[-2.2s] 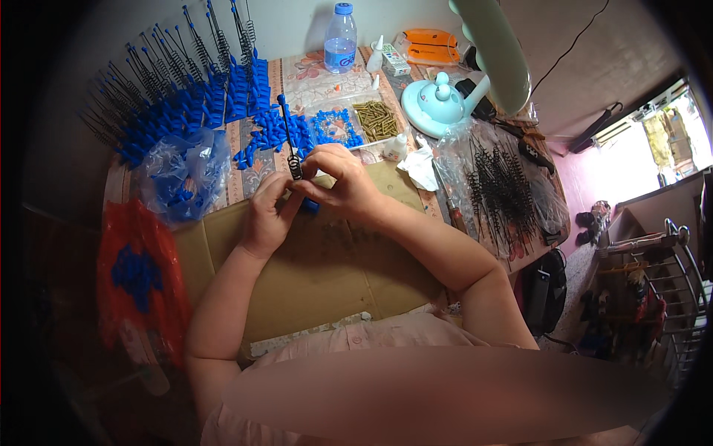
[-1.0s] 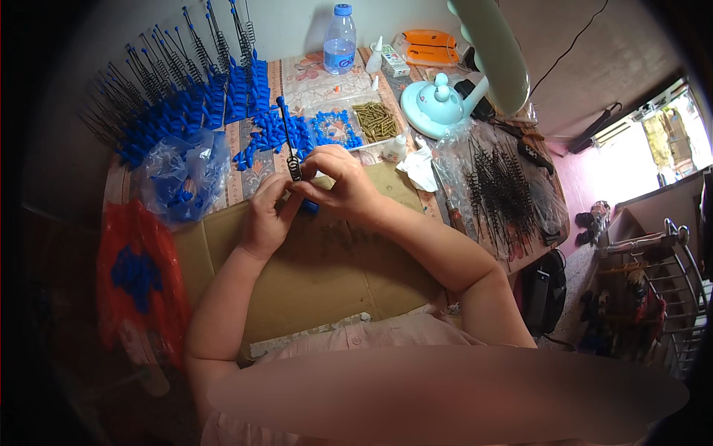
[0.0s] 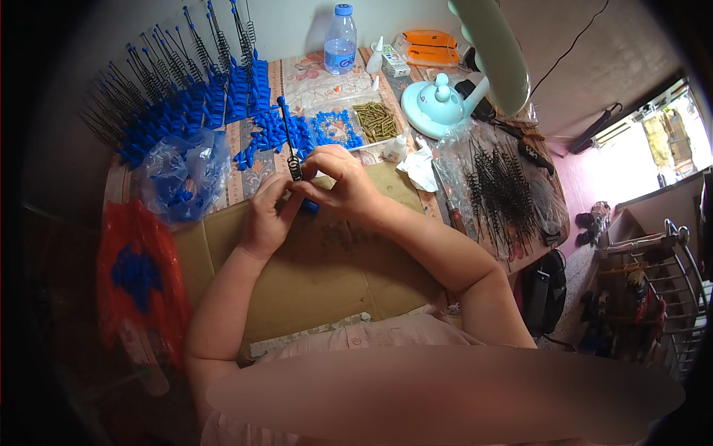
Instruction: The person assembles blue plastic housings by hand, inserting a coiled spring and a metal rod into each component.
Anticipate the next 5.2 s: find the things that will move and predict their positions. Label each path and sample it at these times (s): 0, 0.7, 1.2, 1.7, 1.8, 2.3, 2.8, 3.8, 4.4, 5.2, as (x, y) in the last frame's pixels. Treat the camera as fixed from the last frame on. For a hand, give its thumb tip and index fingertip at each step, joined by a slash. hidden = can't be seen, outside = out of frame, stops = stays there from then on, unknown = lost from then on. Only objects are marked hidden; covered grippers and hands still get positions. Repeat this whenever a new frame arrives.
black coiled spring rod with blue plastic base: (294, 168) (296, 169) (296, 168) (296, 168) (295, 169) (295, 169) (267, 156) (267, 152) (278, 156) (281, 154)
left hand: (303, 190)/(297, 186) (302, 190)/(297, 184) (301, 191)/(297, 184) (302, 192)/(298, 184) (302, 192)/(297, 184) (303, 192)/(298, 185) (289, 178)/(288, 179) (277, 177)/(289, 169) (287, 182)/(297, 176) (291, 189)/(297, 179)
right hand: (298, 188)/(309, 177) (298, 187)/(307, 177) (298, 188)/(307, 174) (298, 188)/(307, 174) (298, 188)/(307, 174) (298, 191)/(305, 176) (323, 153)/(311, 150) (301, 192)/(298, 190) (300, 201)/(300, 199) (306, 195)/(294, 204)

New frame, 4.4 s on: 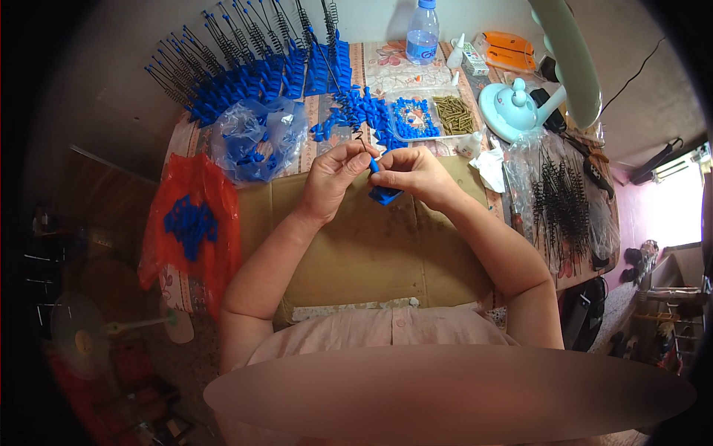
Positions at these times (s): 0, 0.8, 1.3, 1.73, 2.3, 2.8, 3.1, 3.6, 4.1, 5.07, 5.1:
black coiled spring rod with blue plastic base: (358, 133) (362, 130) (358, 132) (353, 134) (355, 134) (370, 149) (378, 153) stops
left hand: (364, 158)/(374, 154) (367, 165)/(373, 157) (361, 160)/(372, 156) (364, 163)/(372, 162) (367, 165)/(375, 165) (374, 172)/(372, 165) stops

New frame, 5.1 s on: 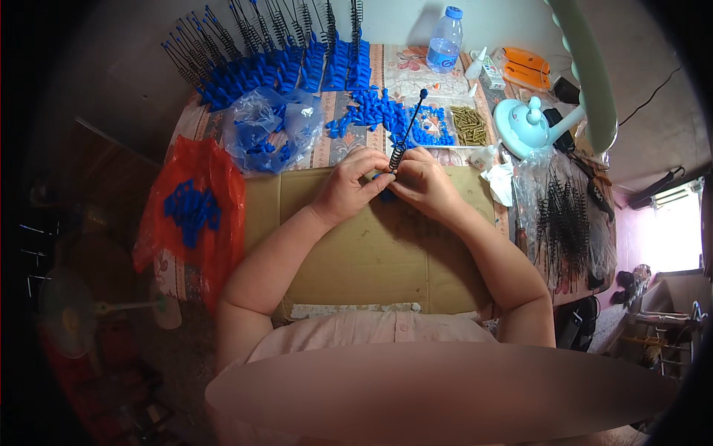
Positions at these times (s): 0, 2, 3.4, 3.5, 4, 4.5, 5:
black coiled spring rod with blue plastic base: (397, 158) (398, 157) (373, 135) (373, 135) (370, 133) (373, 134) (377, 131)
left hand: (389, 177)/(389, 169) (390, 178)/(390, 170) (379, 165)/(386, 161) (380, 164)/(386, 160) (375, 157)/(386, 159) (377, 162)/(388, 161) (381, 167)/(389, 161)

